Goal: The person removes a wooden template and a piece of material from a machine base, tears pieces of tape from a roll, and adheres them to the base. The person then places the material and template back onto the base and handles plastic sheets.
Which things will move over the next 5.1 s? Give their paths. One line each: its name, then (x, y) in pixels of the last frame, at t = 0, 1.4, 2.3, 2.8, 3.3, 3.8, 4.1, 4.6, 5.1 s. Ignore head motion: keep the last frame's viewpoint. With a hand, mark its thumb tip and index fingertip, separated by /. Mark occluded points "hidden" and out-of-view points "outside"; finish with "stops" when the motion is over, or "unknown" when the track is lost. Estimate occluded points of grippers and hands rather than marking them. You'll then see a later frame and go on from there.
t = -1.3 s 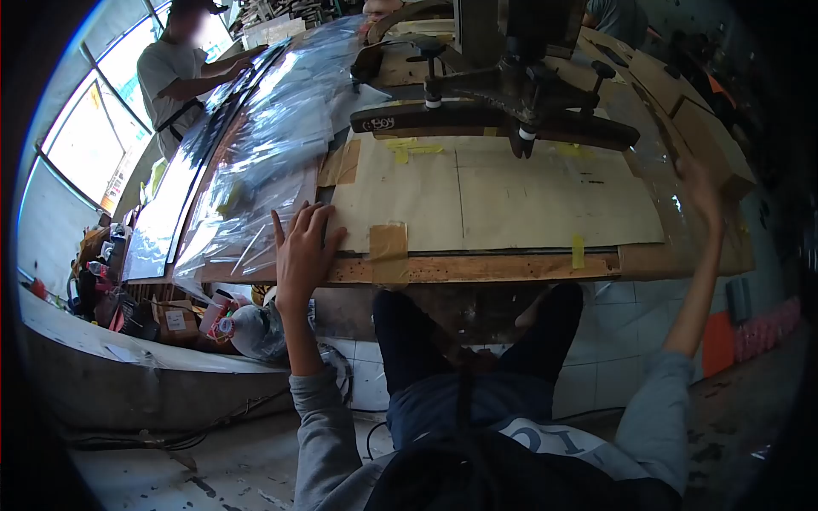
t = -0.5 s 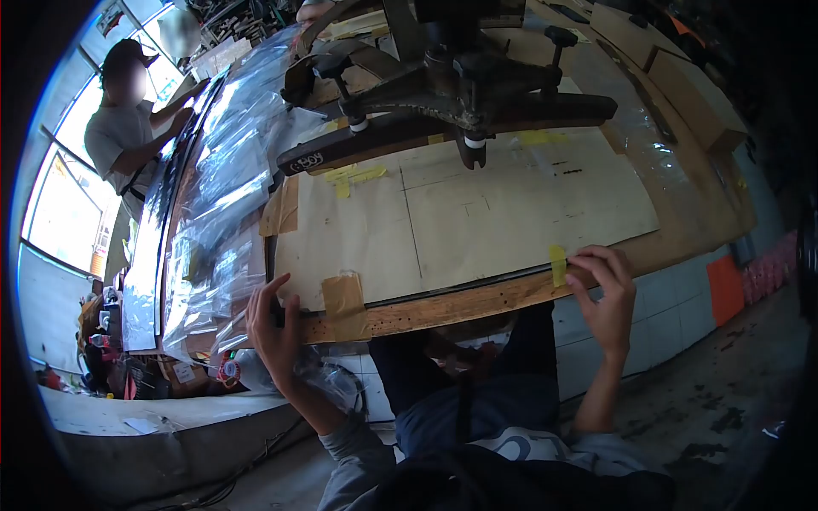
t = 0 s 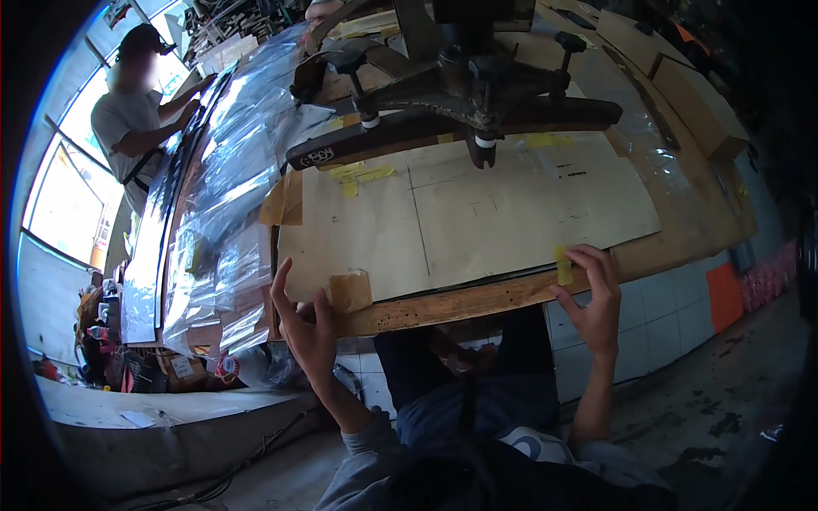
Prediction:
cream template board with tape patches: (458, 215) (441, 217) (430, 248) (409, 280) (383, 297) (411, 362) (600, 360) (753, 123) (685, 129)
red sheet of material: hidden hidden (425, 189) (425, 189) (425, 189) (425, 189) (425, 189) (425, 189) (437, 218)
left hand: (316, 290)/(284, 262) (299, 322)/(305, 332) (274, 391)/(279, 386) (278, 440)/(284, 439) (272, 439)/(265, 441) (276, 445)/(257, 448) (363, 430)/(330, 416) (392, 273)/(383, 240) (390, 266)/(396, 246)
right hand: (551, 287)/(570, 255) (544, 275)/(562, 245) (557, 280)/(580, 267) (548, 280)/(577, 252) (511, 304)/(494, 285) (584, 350)/(584, 341) (790, 293)/(798, 268) unknown

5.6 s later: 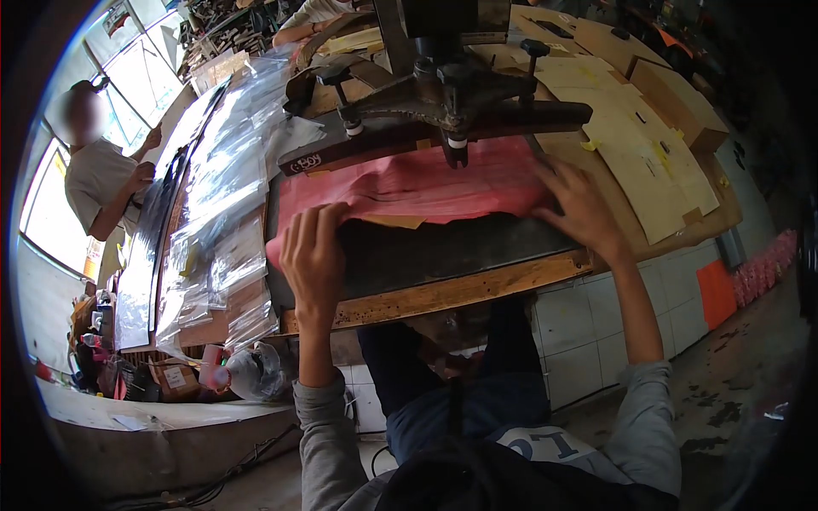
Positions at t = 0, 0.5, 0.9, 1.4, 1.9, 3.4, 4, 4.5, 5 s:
red sheet of material: (415, 188) (422, 316) (631, 266) (725, 101) (648, 142) stops
left hand: (329, 225)/(342, 208) (343, 385)/(333, 366) (461, 397)/(485, 382) (435, 377)/(446, 355) (306, 282)/(302, 270) (299, 261)/(299, 256) unknown
right hand: (533, 213)/(535, 166) (565, 338)/(533, 326) (730, 177)/(710, 162) unknown

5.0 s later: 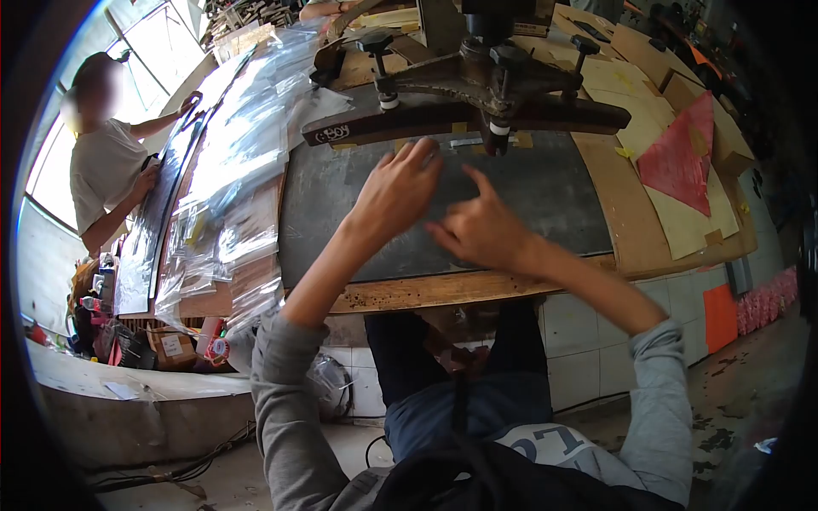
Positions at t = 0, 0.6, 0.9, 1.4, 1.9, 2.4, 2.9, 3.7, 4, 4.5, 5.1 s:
small piece of yellow tape: (460, 128) (460, 128) (460, 128) (460, 128) (460, 128) (460, 128) hidden hidden (418, 159) (432, 164) (457, 222)
left hand: (431, 181)/(440, 165) (424, 173)/(429, 159) (421, 173)/(431, 158) (422, 171)/(432, 157) (424, 172)/(434, 153) (433, 160)/(444, 142) (450, 142)/(452, 135) (447, 158)/(446, 147) (414, 176)/(414, 168) (417, 179)/(428, 167) (434, 242)/(443, 242)
right hand: (429, 232)/(456, 238) (414, 185)/(444, 186) (413, 185)/(444, 186) (412, 187)/(444, 187) (416, 187)/(445, 184) (428, 188)/(445, 180) (433, 197)/(442, 190) (435, 203)/(446, 198) (436, 196)/(446, 188) (441, 167)/(434, 174) (454, 205)/(457, 219)

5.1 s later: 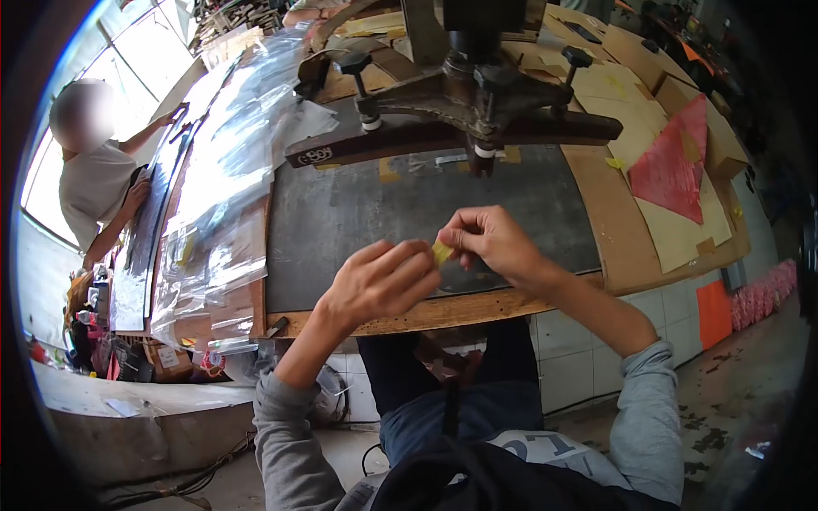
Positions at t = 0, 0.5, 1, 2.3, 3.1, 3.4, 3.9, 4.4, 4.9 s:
small piece of yellow tape: (441, 252) (240, 235) (197, 247) (205, 248) stops
roll of yellow tape: (193, 248) (193, 248) (193, 248) (184, 354) (468, 356) (462, 352) (468, 368) (459, 366) (462, 382)
left hand: (418, 270)/(428, 271) (246, 257)/(242, 242) (235, 257)/(231, 242) (212, 362)/(194, 368) (500, 391)/(484, 380) (495, 384)/(482, 373) (488, 389)/(489, 386) (482, 391)/(484, 384) (479, 403)/(484, 397)
right hand: (438, 232)/(442, 245) (588, 274)/(575, 289) (608, 257)/(594, 274) (564, 301)/(549, 301) (488, 372)/(493, 338) (487, 367)/(491, 340) (483, 362)/(480, 330) (477, 355)/(468, 335) (482, 372)/(480, 352)

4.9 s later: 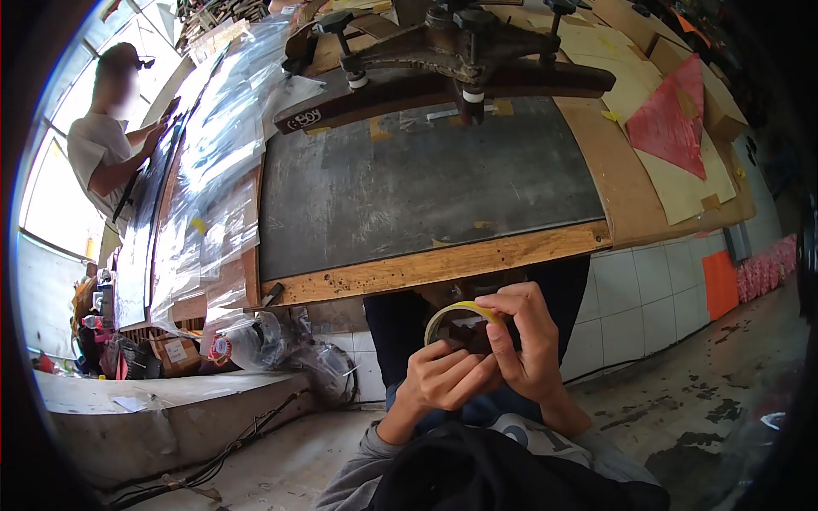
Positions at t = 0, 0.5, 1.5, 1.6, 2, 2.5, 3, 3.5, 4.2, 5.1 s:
roll of yellow tape: (465, 336) (473, 335) (467, 312) (462, 313) (453, 312) (448, 309) (447, 310) (449, 310) (450, 318) (456, 318)
left hand: (486, 362)/(490, 354) (495, 359)/(496, 355) (493, 343)/(489, 339) (490, 344)/(485, 340) (479, 343)/(476, 347) (476, 343)/(473, 344) (475, 343)/(472, 345) (482, 347)/(477, 338) (477, 347)/(476, 344) (484, 347)/(479, 341)
right hand: (486, 322)/(482, 300) (499, 318)/(491, 305) (487, 299)/(478, 291) (482, 300)/(474, 291) (474, 301)/(468, 292) stops

